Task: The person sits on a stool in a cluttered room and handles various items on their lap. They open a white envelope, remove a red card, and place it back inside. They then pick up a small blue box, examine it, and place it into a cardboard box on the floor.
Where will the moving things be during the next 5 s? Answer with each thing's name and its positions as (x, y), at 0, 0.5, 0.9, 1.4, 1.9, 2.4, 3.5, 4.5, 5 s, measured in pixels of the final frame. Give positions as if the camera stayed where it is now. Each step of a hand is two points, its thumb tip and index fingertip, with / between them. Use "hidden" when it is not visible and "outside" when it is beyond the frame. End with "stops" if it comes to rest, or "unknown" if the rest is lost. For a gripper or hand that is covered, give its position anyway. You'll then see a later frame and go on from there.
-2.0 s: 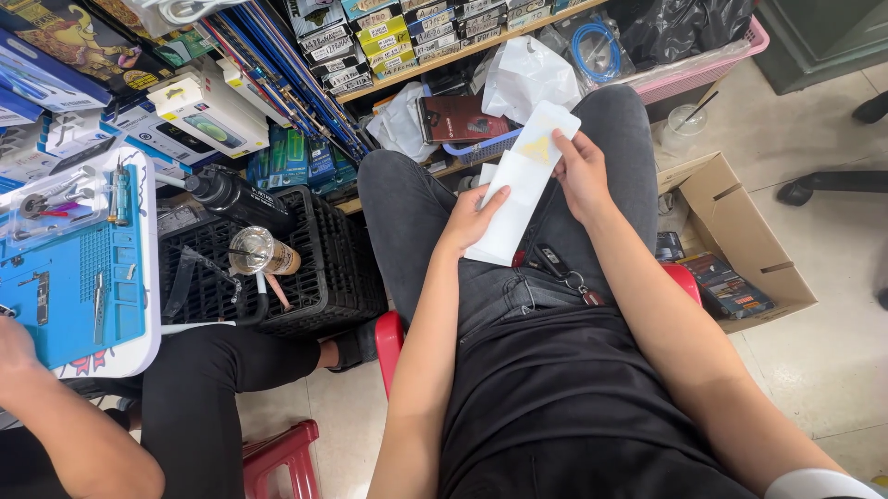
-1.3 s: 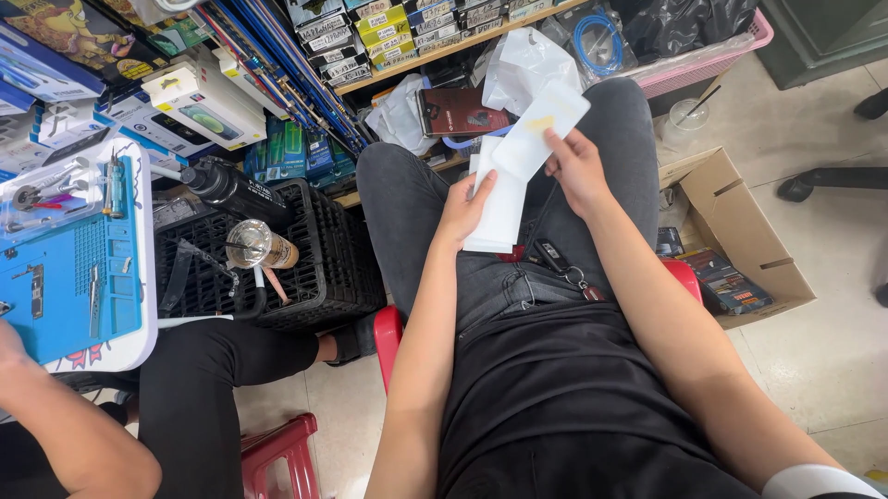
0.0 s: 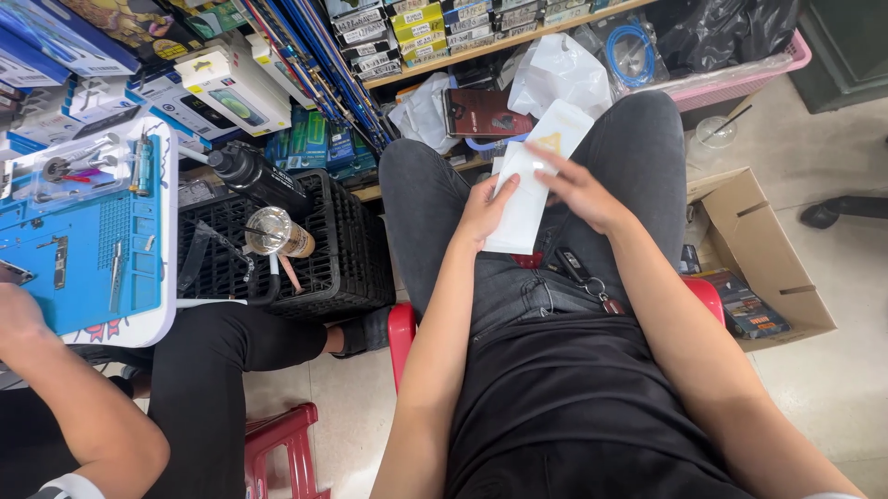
white paper sleeve: (518, 201) (523, 204) (521, 202) (517, 197) (516, 196) (512, 192) (521, 202) (522, 203) (495, 176)
screen protector with gold logo: (555, 136) (568, 141) (561, 137) (549, 132) (553, 128) (539, 122) (561, 137) (557, 142) (495, 93)
left hand: (525, 174)/(529, 181) (533, 181)/(534, 184) (527, 178)/(530, 182) (522, 171)/(523, 175) (522, 172)/(523, 176) (509, 168)/(514, 174) (523, 179)/(529, 181) (522, 180)/(528, 182) (483, 152)/(479, 152)
right hand: (534, 171)/(529, 143) (565, 145)/(579, 109) (541, 163)/(535, 139) (530, 178)/(515, 161) (544, 154)/(542, 124) (540, 165)/(526, 154) (539, 164)/(535, 133) (529, 180)/(515, 161) (589, 190)/(570, 214)

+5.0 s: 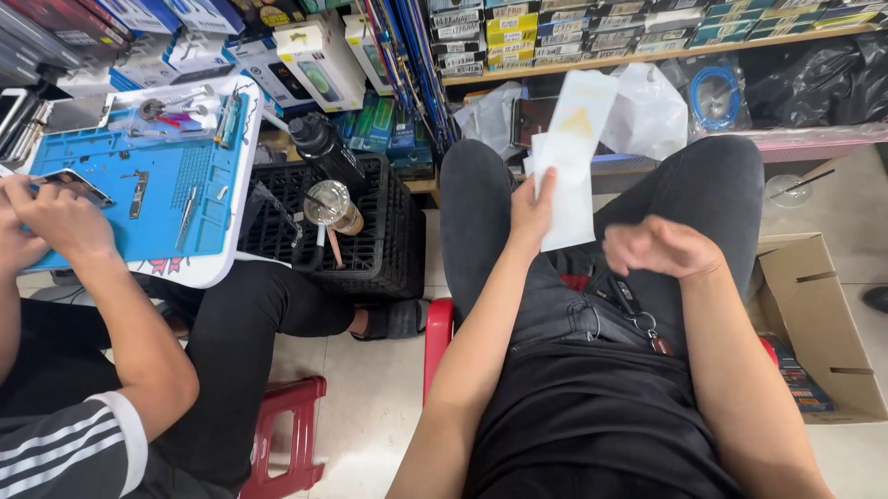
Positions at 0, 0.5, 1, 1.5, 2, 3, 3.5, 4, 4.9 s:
white paper sleeve: (563, 194) (586, 221) (585, 237) (585, 237) (586, 238) (589, 222) (646, 198) (809, 303) hidden
screen protector with gold logo: (581, 114) (634, 157) (633, 175) (666, 161) (658, 166) hidden hidden hidden hidden
white paper sleeve: hidden hidden (566, 187) (572, 186) (572, 186) (565, 182) (569, 215) (569, 219) (557, 204)
left hand: (558, 169)/(550, 168) (596, 196)/(594, 205) (587, 191)/(582, 196) (593, 197)/(591, 206) (593, 197)/(592, 207) (582, 191)/(588, 198) (567, 193)/(580, 180) (569, 197)/(576, 179) (577, 199)/(553, 158)
right hand: (659, 226)/(636, 246) (650, 171)/(643, 172) (629, 178)/(626, 176) (673, 166)/(669, 160) (666, 169)/(658, 164) (629, 185)/(624, 173) (681, 176)/(695, 160) (840, 327)/outside (774, 277)/(772, 278)

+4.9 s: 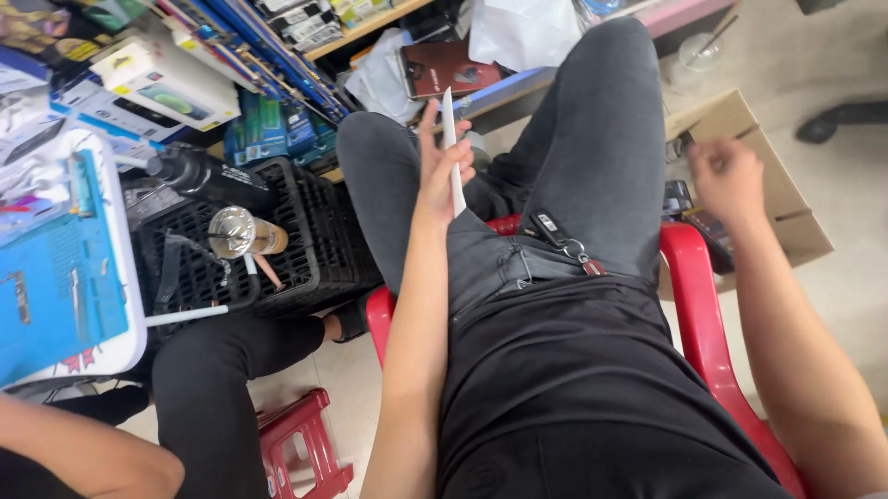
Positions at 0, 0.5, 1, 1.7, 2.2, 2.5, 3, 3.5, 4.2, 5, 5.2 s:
white paper sleeve: (452, 152) (487, 144) (493, 162) (494, 163) (495, 168) (492, 166) (485, 165) (483, 161) (474, 157) (483, 163) (484, 162)
screen protector with gold logo: hidden hidden hidden hidden (536, 86) (543, 71) (522, 92) (519, 92) (504, 86) (520, 94) (521, 96)
left hand: (468, 142)/(433, 104) (471, 140)/(485, 136) (501, 149)/(496, 156) (502, 149)/(495, 159) (501, 149)/(497, 160) (495, 146)/(492, 157) (494, 144)/(491, 159) (484, 145)/(489, 140) (475, 135)/(478, 144) (486, 142)/(487, 148) (483, 145)/(487, 138)
right hand: (694, 150)/(694, 151) (513, 105)/(504, 100) (514, 104)/(510, 115) (512, 108)/(514, 106) (543, 75)/(533, 76) (538, 76)/(531, 72) (524, 88)/(519, 94) (520, 98)/(570, 39) (512, 103)/(505, 73) (508, 110)/(504, 79) (519, 102)/(525, 59)

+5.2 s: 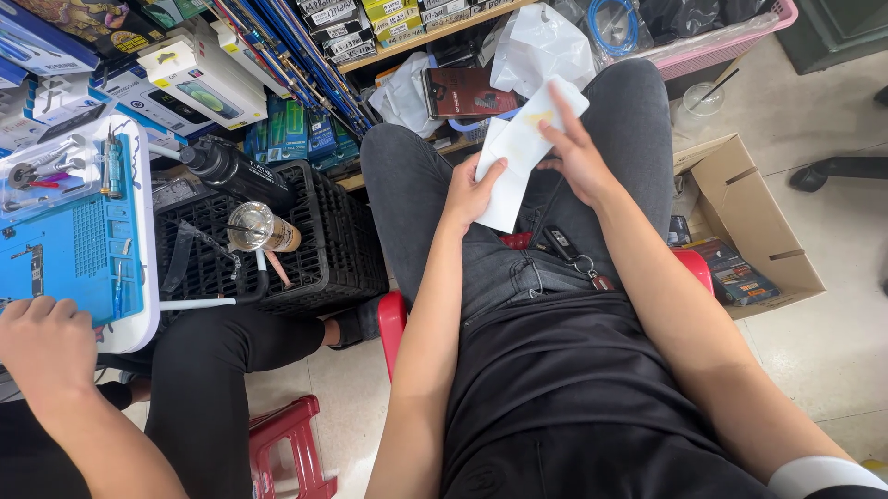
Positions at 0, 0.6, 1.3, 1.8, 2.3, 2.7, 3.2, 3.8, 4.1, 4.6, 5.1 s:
white paper sleeve: (504, 177) (502, 177) (494, 169) (486, 169) (495, 172) (498, 176) (503, 180) (502, 179) (501, 177) (496, 172) (486, 171)
screen protector with gold logo: (544, 119) (543, 120) (526, 107) (510, 105) (531, 112) (538, 116) (546, 126) (544, 121) (542, 124) (534, 113) (512, 108)
left hand: (504, 161)/(507, 156) (507, 158)/(506, 167) (494, 150)/(496, 158) (482, 150)/(487, 145) (495, 154)/(498, 149) (504, 155)/(504, 162) (510, 161)/(509, 166) (505, 159)/(507, 165) (501, 160)/(504, 154) (498, 152)/(498, 162) (483, 150)/(488, 156)
right hand: (542, 124)/(550, 87) (553, 114)/(570, 78) (540, 120)/(528, 105) (511, 164)/(492, 150) (555, 111)/(551, 88) (516, 147)/(507, 119) (558, 111)/(565, 80) (510, 158)/(495, 144) (547, 119)/(565, 80) (535, 129)/(529, 106) (506, 169)/(491, 156)

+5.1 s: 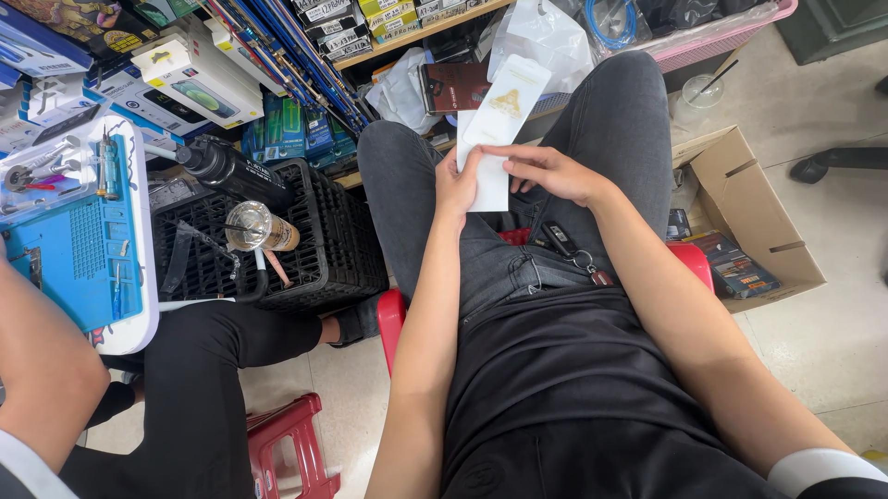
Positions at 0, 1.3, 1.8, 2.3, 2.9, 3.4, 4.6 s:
white paper sleeve: (484, 166) (510, 178) (508, 177) (510, 179) (501, 172) stops
screen protector with gold logo: (509, 103) (581, 81) (560, 94) (546, 100) hidden hidden hidden
left hand: (481, 145)/(486, 152) (511, 163)/(516, 161) (504, 155)/(513, 157) (505, 158)/(514, 159) (497, 148)/(501, 149) (495, 151)/(497, 148) (490, 157)/(491, 155)
right hand: (504, 165)/(489, 151) (583, 92)/(588, 75) (557, 105)/(555, 95) (542, 122)/(534, 108) (520, 134)/(514, 131) (692, 102)/(683, 103) (683, 265)/(700, 260)

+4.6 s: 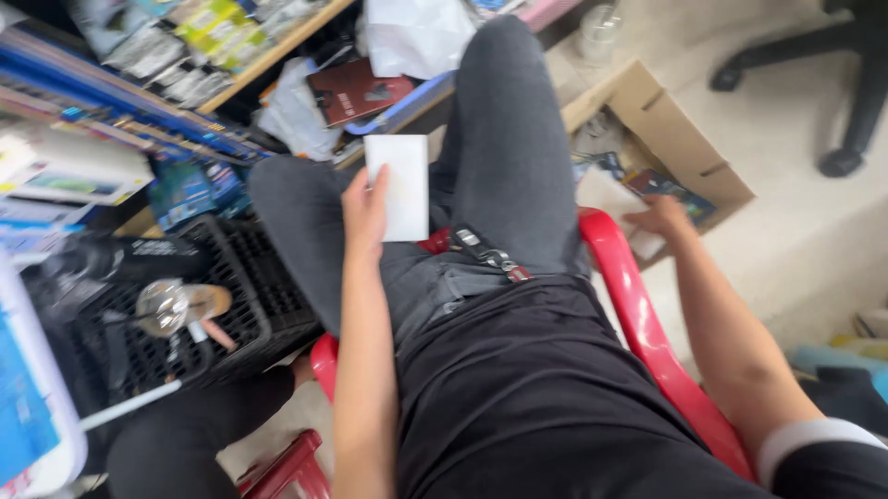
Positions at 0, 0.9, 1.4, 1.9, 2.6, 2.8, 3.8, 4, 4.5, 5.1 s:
white paper sleeve: (398, 187) (416, 224) hidden hidden hidden hidden hidden hidden hidden hidden
stack of white sleeves: (616, 211) (444, 224) (418, 217) (435, 272) (355, 292) (355, 289) (365, 273) (364, 272) (353, 255) (327, 212)
small dark blue box: (674, 194) hidden hidden hidden (662, 202) (664, 201) (653, 186) (653, 187) (677, 125) (397, 159)
left hand: (384, 170)/(387, 167) (415, 194)/(455, 202) (412, 192)/(474, 192) (425, 226)/(479, 220) (369, 272)/(347, 230) (366, 266)/(349, 226) (373, 245)/(367, 213) (371, 243)/(364, 209) (353, 225)/(350, 196) (297, 188)/(295, 159)
right hand: (623, 212)/(640, 201) (457, 210)/(443, 205) (412, 194)/(367, 112) (475, 172)/(447, 147) (661, 238)/(678, 216) (660, 235)/(677, 207) (684, 209)/(678, 188) (679, 214)/(685, 195) (712, 115)/(737, 101) (429, 122)/(426, 136)

